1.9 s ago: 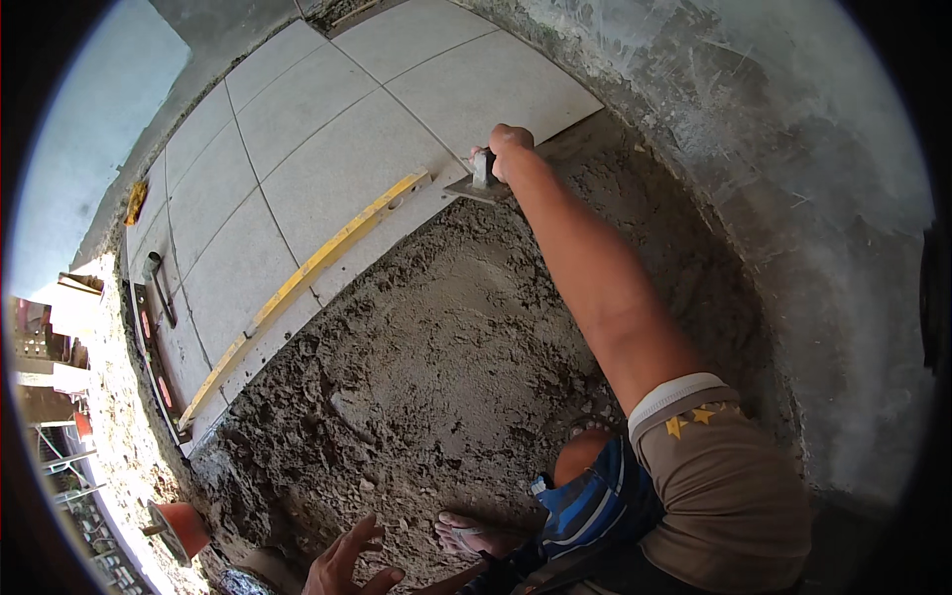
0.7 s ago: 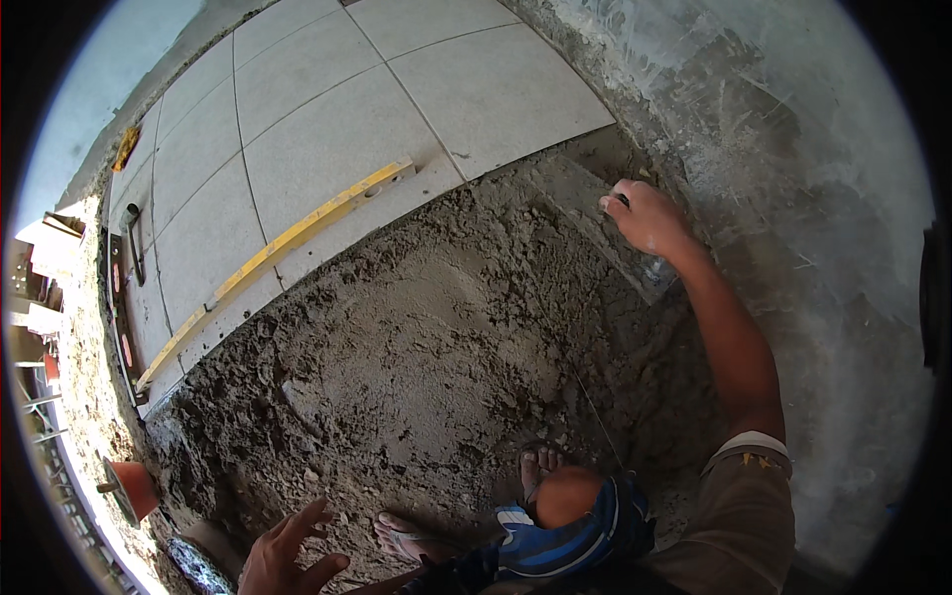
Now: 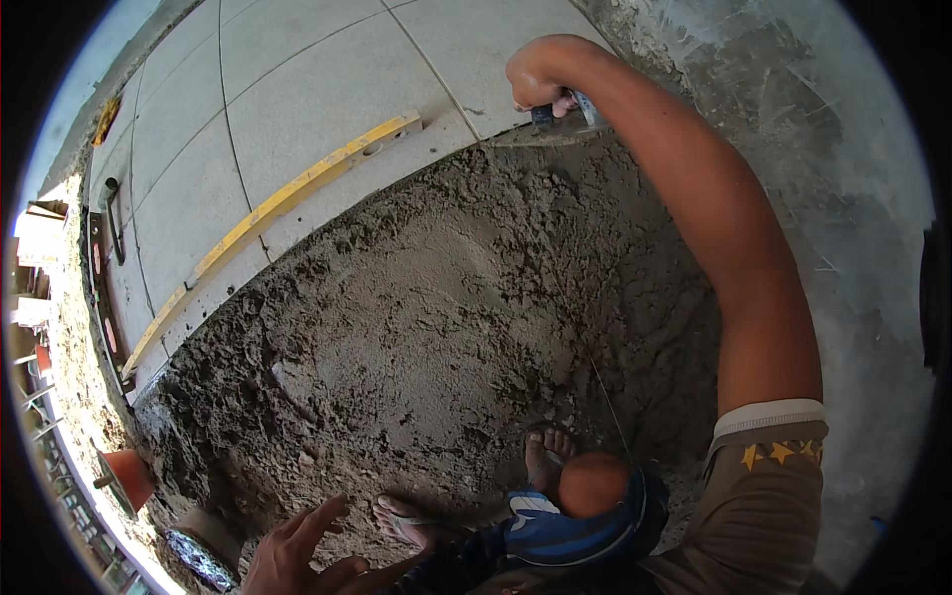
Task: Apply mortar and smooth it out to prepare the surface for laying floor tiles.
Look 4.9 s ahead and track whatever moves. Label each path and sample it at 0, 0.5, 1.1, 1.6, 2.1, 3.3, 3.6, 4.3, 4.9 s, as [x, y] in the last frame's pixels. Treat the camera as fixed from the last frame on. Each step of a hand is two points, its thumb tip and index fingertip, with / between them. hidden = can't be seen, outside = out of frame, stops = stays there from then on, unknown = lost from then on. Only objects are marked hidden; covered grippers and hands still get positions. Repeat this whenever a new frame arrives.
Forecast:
rectangular steel trowel: [553, 125] [576, 175] [583, 154] [548, 134] [602, 115] [609, 145] [693, 127] [668, 163] [608, 126]
left hand: [360, 572]/[339, 506] [367, 593]/[336, 533] [346, 586]/[320, 534] [339, 573]/[312, 529] outside/[310, 566] [315, 564]/[293, 529] [322, 573]/[302, 544] [324, 572]/[300, 544] [314, 561]/[302, 531]
right hand: [540, 114]/[548, 125] [562, 150]/[586, 154] [591, 139]/[605, 130] [554, 110]/[567, 102] [603, 86]/[617, 76] [616, 124]/[632, 120] [676, 110]/[687, 107] [670, 133]/[685, 146] [635, 126]/[621, 132]

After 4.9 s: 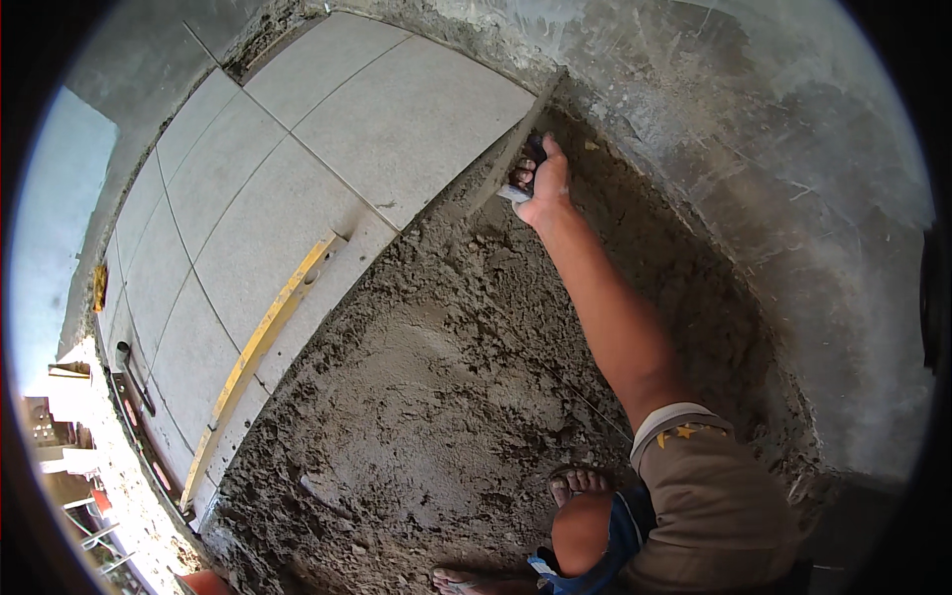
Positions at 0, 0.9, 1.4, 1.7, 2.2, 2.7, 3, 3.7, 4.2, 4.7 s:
rectangular steel trowel: [518, 149] [499, 142] [539, 192] [559, 224] [612, 215] [607, 240] [613, 185] [610, 217] [570, 312] [576, 204]
left hand: outside outside outside/[355, 594] outside outside/[359, 580] [371, 582]/[353, 547] [381, 574]/[366, 539] outside/[357, 568] outside/[359, 563] outside/[363, 574]
right hand: [545, 136]/[532, 150] [527, 135]/[501, 151] [573, 187]/[547, 203] [593, 213]/[578, 232] [614, 195]/[621, 210] [608, 256]/[613, 239] [611, 191]/[621, 185] [604, 200]/[617, 205] [577, 319]/[582, 300] [574, 207]/[583, 197]

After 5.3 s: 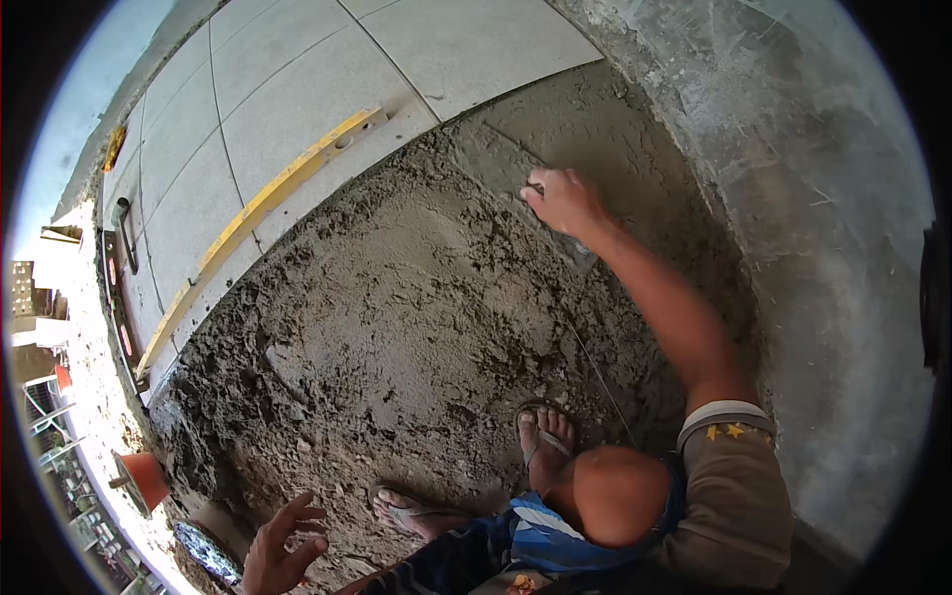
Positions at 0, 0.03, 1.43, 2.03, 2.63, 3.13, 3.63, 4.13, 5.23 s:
rectangular steel trowel: [524, 190] [528, 196] [616, 205] [705, 361] [725, 423] [688, 333] [725, 433] [683, 279] [705, 338]
left hand: [322, 540]/[307, 498] [321, 539]/[307, 496] [357, 487]/[350, 414] [414, 438]/[407, 354] [415, 436]/[414, 367] [429, 376]/[433, 324] [412, 398]/[412, 345] [417, 392]/[421, 336] [411, 444]/[400, 377]
right hand: [536, 188]/[548, 181] [546, 189]/[558, 181] [631, 195]/[624, 211] [720, 356]/[707, 371] [741, 421]/[727, 430] [706, 326]/[693, 338] [741, 431]/[725, 441] [702, 281]/[689, 287] [725, 338]/[707, 327]

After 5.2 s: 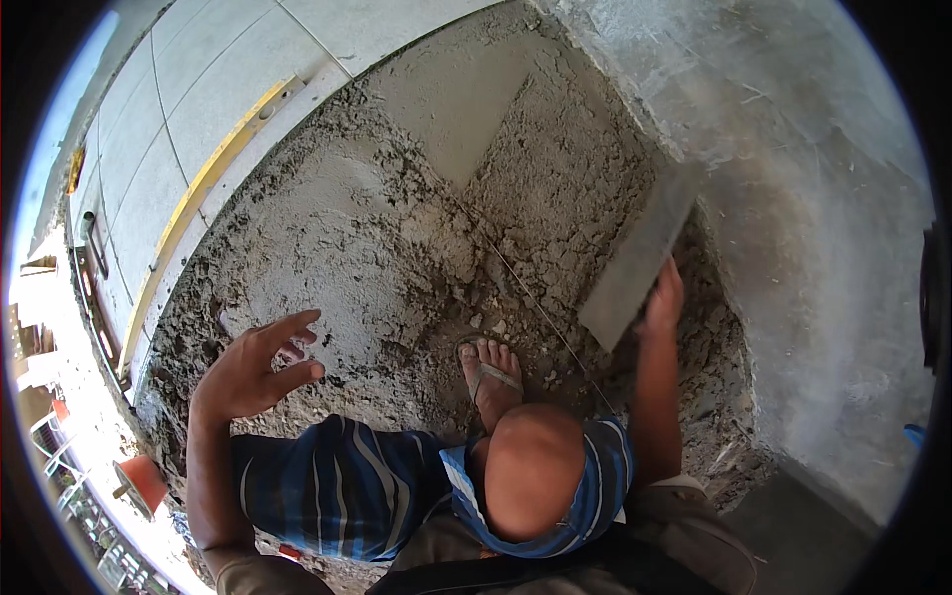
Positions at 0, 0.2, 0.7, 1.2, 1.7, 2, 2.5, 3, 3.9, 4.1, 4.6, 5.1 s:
rectangular steel trowel: [643, 256] [527, 125] [620, 235] [469, 79] [641, 261] [610, 202] [428, 41] [439, 65] [628, 237] [566, 157] [626, 255] [597, 174]
left hand: [321, 374]/[311, 313] [323, 367]/[314, 305] [316, 388]/[302, 315] [316, 392]/[305, 318] [323, 403]/[310, 322] [316, 420]/[300, 342] [315, 446]/[296, 368] [310, 460]/[294, 383] [337, 503]/[312, 413] [346, 478]/[321, 387] [338, 447]/[320, 362] [340, 432]/[324, 353]
right hand: [663, 253]/[644, 245] [550, 112]/[532, 125] [636, 220]/[616, 228] [493, 57]/[483, 78] [663, 253]/[643, 258] [633, 192]/[613, 187] [459, 24]/[434, 43] [469, 42]/[450, 62] [648, 225]/[625, 223] [594, 148]/[572, 158] [649, 249]/[628, 250] [629, 168]/[606, 170]

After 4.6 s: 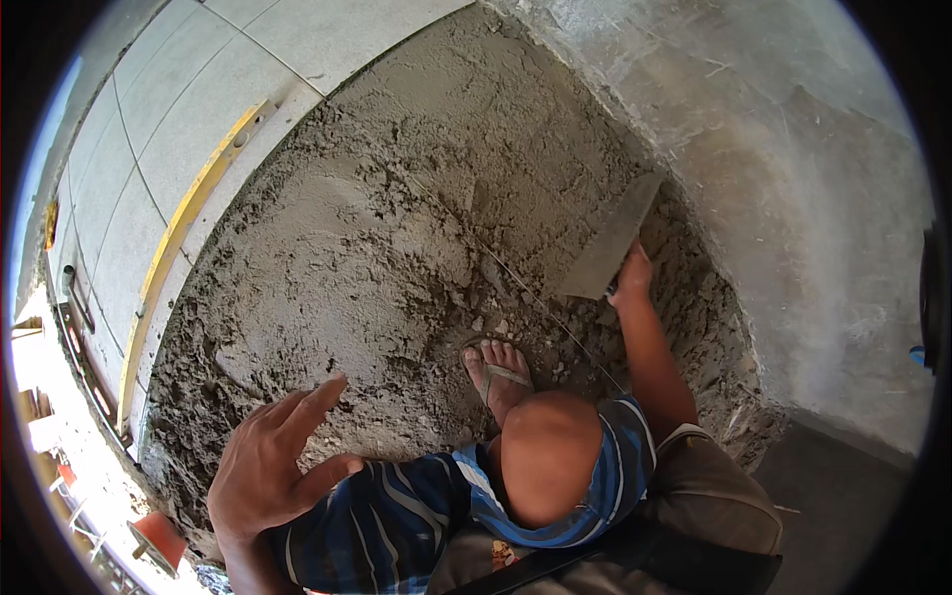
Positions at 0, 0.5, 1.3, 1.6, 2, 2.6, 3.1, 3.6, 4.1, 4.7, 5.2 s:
rectangular steel trowel: [613, 238] [575, 163] [541, 133] [567, 159] [478, 58] [592, 176] [523, 120] [658, 278] [636, 241] [647, 273] [505, 183]
left hand: [370, 468]/[335, 383] [367, 453]/[337, 373] [336, 429]/[323, 352] [333, 465]/[320, 386] [328, 430]/[313, 357] [333, 453]/[323, 373] [341, 437]/[327, 358] [353, 412]/[355, 335] [351, 409]/[341, 332] [371, 414]/[339, 335] [358, 438]/[319, 358]
right hand: [634, 229]/[614, 233] [605, 153]/[583, 158] [558, 118]/[545, 140] [583, 146]/[572, 165] [492, 46]/[494, 62] [610, 164]/[603, 180] [540, 109]/[535, 127] [677, 262]/[665, 272] [643, 234]/[628, 242] [667, 270]/[657, 287] [528, 187]/[532, 179]

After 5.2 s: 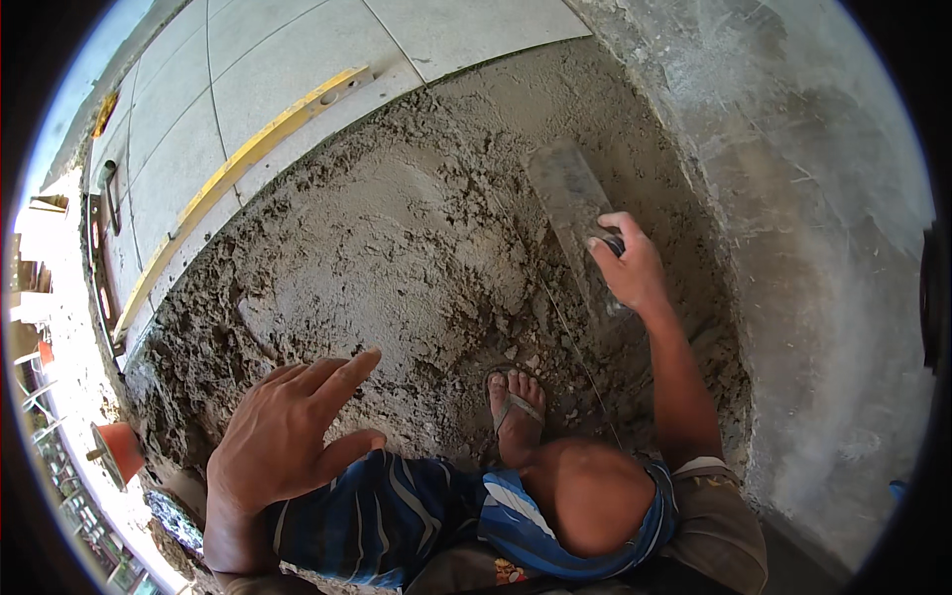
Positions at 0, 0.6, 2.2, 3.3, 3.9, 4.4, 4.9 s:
rectangular steel trowel: [583, 226] [508, 170] [713, 462] [648, 296] [585, 209] [515, 122] [625, 297]
left hand: [388, 444]/[368, 353] [370, 491]/[359, 389] [393, 519]/[437, 469] [410, 468]/[409, 404] [414, 515]/[403, 443] [426, 501]/[410, 423] [409, 487]/[398, 404]
right hand: [605, 237]/[609, 229] [524, 189]/[541, 180] [718, 450]/[729, 457] [651, 308]/[664, 301] [593, 224]/[608, 209] [518, 116]/[534, 104] [625, 306]/[641, 295]

